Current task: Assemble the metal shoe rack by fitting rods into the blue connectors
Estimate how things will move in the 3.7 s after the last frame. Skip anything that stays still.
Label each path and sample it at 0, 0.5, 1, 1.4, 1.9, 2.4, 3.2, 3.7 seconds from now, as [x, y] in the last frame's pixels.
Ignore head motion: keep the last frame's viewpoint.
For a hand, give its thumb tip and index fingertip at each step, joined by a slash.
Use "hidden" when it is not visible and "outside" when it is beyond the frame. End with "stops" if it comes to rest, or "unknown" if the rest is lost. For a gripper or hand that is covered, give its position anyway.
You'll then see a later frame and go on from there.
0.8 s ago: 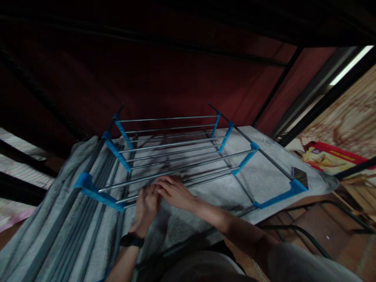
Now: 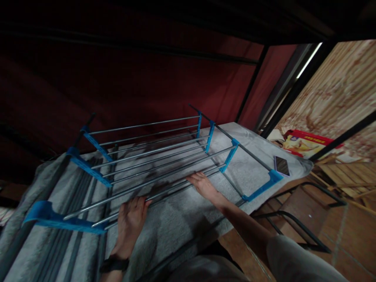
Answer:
right hand: [193, 183]/[184, 181] [193, 183]/[184, 182] [195, 183]/[187, 182] [195, 184]/[187, 181] [195, 185]/[188, 181] [194, 185]/[187, 182] [200, 180]/[193, 175] [230, 170]/[230, 164]

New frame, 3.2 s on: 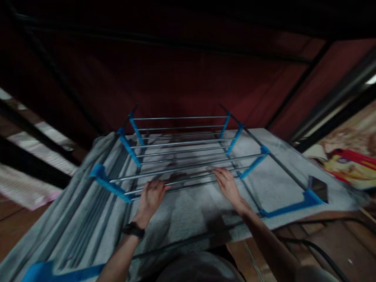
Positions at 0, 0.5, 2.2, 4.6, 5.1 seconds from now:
right hand: [220, 179]/[213, 173] [252, 178]/[254, 172] unknown

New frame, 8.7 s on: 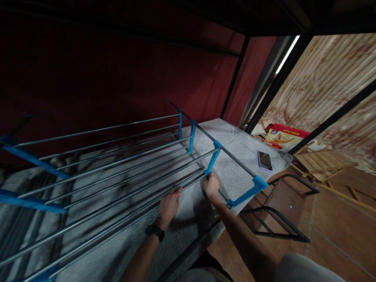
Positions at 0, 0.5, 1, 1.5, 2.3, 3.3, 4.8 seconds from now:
gray metal rod: [152, 204] [146, 205] [146, 204] [149, 202] hidden [158, 197] [143, 215]
metal shoe rack frame with blue connectors: [143, 171] [140, 173] [140, 173] [140, 173] [144, 168] [147, 168] [145, 184]
left hand: [178, 194]/[182, 188] [179, 197]/[179, 188] [176, 200]/[179, 191] [193, 178]/[197, 170] unknown
right hand: [205, 177]/[206, 175] [207, 180]/[207, 174] [203, 169]/[202, 172] unknown

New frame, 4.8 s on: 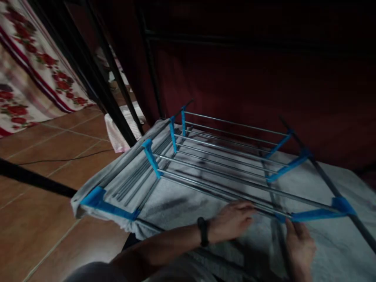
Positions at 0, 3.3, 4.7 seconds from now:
gray metal rod: [209, 190] [216, 186] [214, 192]
left hand: [250, 219]/[251, 212] [164, 174]/[161, 167] [159, 168]/[151, 156]
right hand: [288, 222]/[287, 222] [302, 225]/[302, 217] [246, 219]/[243, 206]

